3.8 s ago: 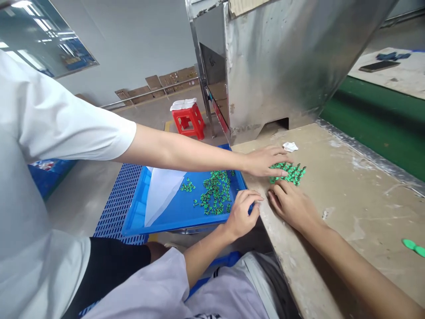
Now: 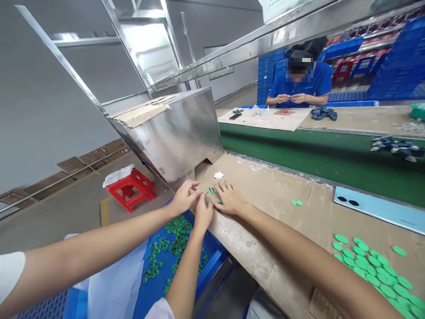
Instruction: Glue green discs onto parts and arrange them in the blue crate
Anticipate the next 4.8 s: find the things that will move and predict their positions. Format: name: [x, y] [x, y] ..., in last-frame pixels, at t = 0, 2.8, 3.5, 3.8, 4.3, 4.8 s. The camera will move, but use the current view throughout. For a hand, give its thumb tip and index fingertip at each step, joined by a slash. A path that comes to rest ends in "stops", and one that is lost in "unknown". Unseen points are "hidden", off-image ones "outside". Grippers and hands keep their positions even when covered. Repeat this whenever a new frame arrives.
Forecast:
bunch of small green and black parts: [213, 191] [179, 275] hidden hidden hidden hidden
bunch of green discs: [375, 270] [375, 270] [375, 270] [375, 270] [368, 258] [355, 248]
left hand: [197, 192]/[199, 186] [179, 270]/[176, 269] [315, 248]/[321, 236] [356, 273]/[352, 236] [333, 231]/[315, 203] [315, 197]/[317, 188]
right hand: [212, 203]/[214, 186] [173, 278]/[174, 280] outside outside [368, 284]/[369, 232] [358, 285]/[352, 227]

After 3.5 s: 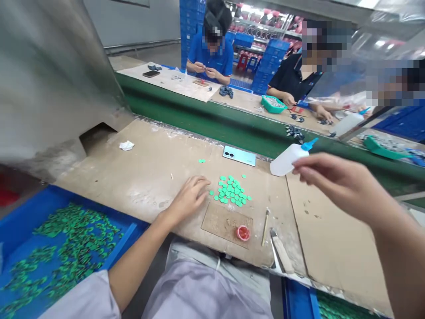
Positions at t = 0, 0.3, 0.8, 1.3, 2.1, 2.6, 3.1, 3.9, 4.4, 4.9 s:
bunch of green discs: [231, 191] [231, 191] [229, 190] [224, 188] [208, 181] [220, 181] [212, 182] [214, 184] [213, 184] [217, 185]
left hand: [207, 193]/[211, 184] [227, 199]/[228, 179] [220, 179]/[213, 163] [212, 158]/[214, 151] [199, 181]/[203, 176] [206, 184]/[210, 179] [206, 182]/[208, 179] [206, 178]/[209, 179] [200, 173]/[202, 177] [90, 274]/[86, 282]
right hand: [294, 172]/[286, 171] [253, 206]/[252, 191] [232, 202]/[235, 174] [228, 205]/[229, 173] [206, 189]/[200, 170] [222, 200]/[221, 170] [208, 188]/[207, 174] [211, 186]/[210, 180] [212, 186]/[212, 182] [216, 198]/[213, 174]

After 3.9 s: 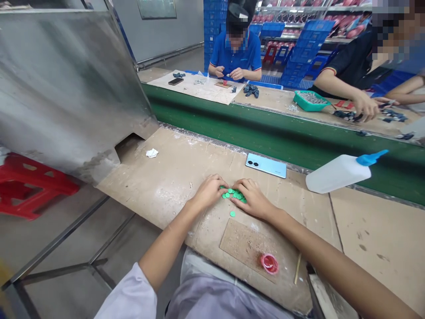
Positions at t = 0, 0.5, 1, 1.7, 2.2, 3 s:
bunch of green discs: [235, 195] [234, 196] [237, 197] [247, 195] [237, 191] [219, 200]
left hand: [226, 190]/[229, 190] [219, 184]/[221, 188] [118, 274]/[116, 280] [239, 202]/[243, 186] [230, 174]/[231, 170] [163, 234]/[166, 233]
right hand: [231, 199]/[230, 191] [233, 200]/[233, 194] [237, 213]/[233, 185] [248, 208]/[247, 179] [234, 212]/[237, 176] [210, 200]/[212, 201]

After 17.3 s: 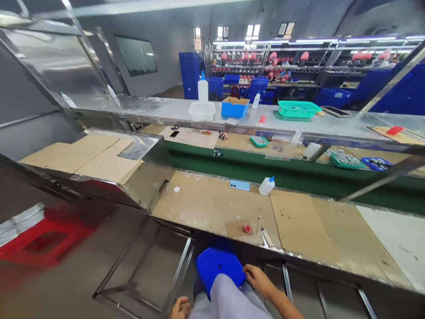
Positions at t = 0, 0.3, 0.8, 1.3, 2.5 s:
left hand: [187, 286]/[186, 288] [193, 285]/[190, 285] [232, 242]/[233, 222] [231, 238]/[231, 220] [225, 236]/[223, 219]
right hand: [248, 274]/[242, 276] [259, 261]/[254, 258] [298, 240]/[313, 240] [307, 251]/[315, 246] [242, 226]/[242, 224]

